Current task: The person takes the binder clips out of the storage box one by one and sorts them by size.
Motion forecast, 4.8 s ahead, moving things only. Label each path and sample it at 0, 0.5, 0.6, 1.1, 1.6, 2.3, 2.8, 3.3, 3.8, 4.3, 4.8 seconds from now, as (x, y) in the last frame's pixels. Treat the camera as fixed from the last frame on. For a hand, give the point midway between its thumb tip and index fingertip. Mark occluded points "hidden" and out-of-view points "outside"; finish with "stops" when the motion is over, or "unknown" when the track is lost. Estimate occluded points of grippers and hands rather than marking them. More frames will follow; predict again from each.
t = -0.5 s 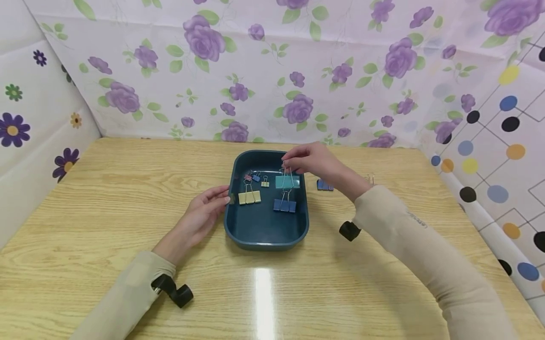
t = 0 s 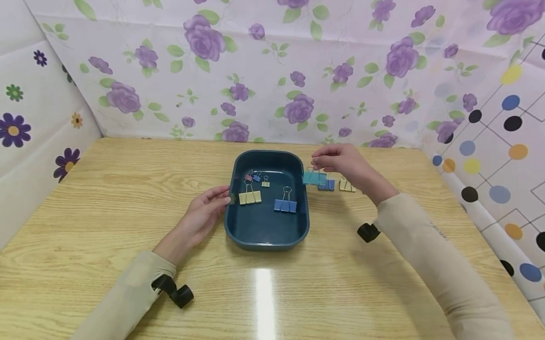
large teal binder clip: (314, 178) (326, 192) (327, 196) (331, 206) stops
right hand: (309, 159) (322, 173) (323, 177) (326, 187) (325, 191) (325, 188) (327, 176) (310, 173) (289, 179) (283, 182) (278, 189)

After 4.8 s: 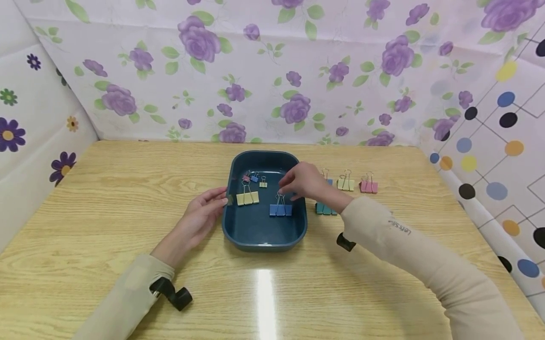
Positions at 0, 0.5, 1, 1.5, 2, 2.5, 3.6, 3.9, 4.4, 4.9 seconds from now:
large blue binder clip: (281, 210) (278, 212) (276, 212) (273, 205) (287, 184) (308, 178) (346, 192) (352, 197) (354, 206) (353, 208)
right hand: (276, 189) (270, 196) (267, 195) (266, 187) (281, 165) (301, 158) (341, 173) (346, 178) (348, 188) (346, 191)

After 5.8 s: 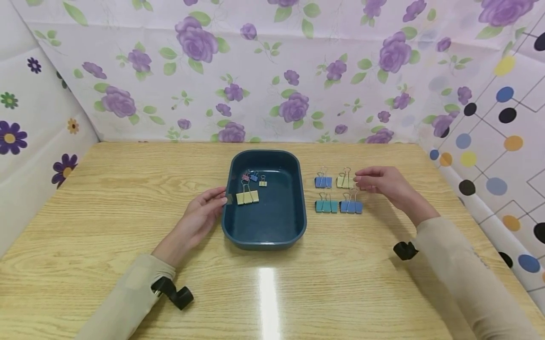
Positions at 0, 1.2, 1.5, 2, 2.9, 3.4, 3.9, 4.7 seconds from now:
right hand: (351, 176) (296, 147) (274, 136) (256, 131) (244, 166) (242, 174) (241, 179) (242, 172)

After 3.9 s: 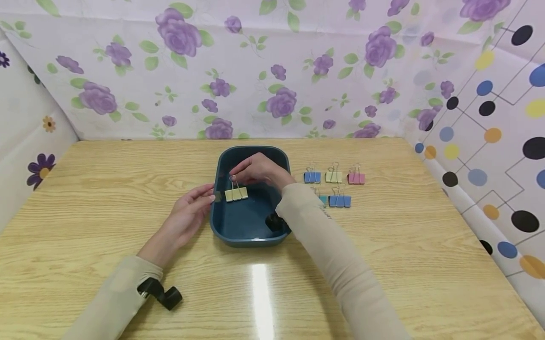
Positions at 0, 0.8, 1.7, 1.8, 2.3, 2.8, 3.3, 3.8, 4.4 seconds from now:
large yellow binder clip: (236, 194) (235, 187) (239, 167) (242, 164) (252, 162) (269, 168) (301, 164) (329, 170) (354, 178)
right hand: (229, 177) (230, 169) (234, 149) (236, 146) (246, 144) (263, 148) (296, 144) (324, 151) (349, 158)

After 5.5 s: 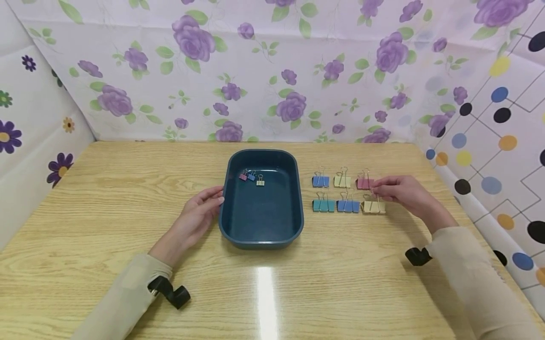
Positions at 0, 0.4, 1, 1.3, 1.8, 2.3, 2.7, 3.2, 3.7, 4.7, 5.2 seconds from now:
right hand: (368, 186) (368, 189) (373, 175) (369, 159) (344, 135) (309, 122) (281, 124) (257, 146) (254, 159) (255, 175) (254, 177)

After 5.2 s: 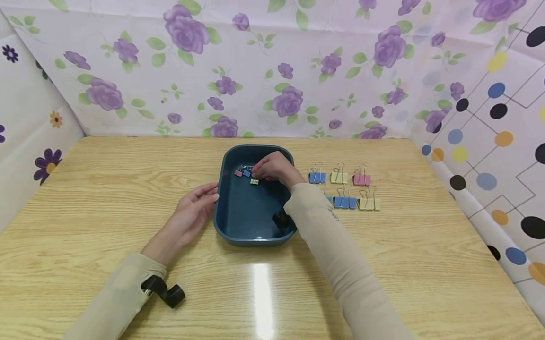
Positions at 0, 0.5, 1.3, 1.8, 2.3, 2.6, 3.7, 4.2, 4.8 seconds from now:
small yellow binder clip: (255, 181) (252, 179) (254, 161) (272, 159) (290, 173) (295, 180) (325, 224) stops
right hand: (250, 174) (247, 172) (251, 154) (267, 150) (284, 164) (290, 172) (318, 215) (314, 218) (321, 205)

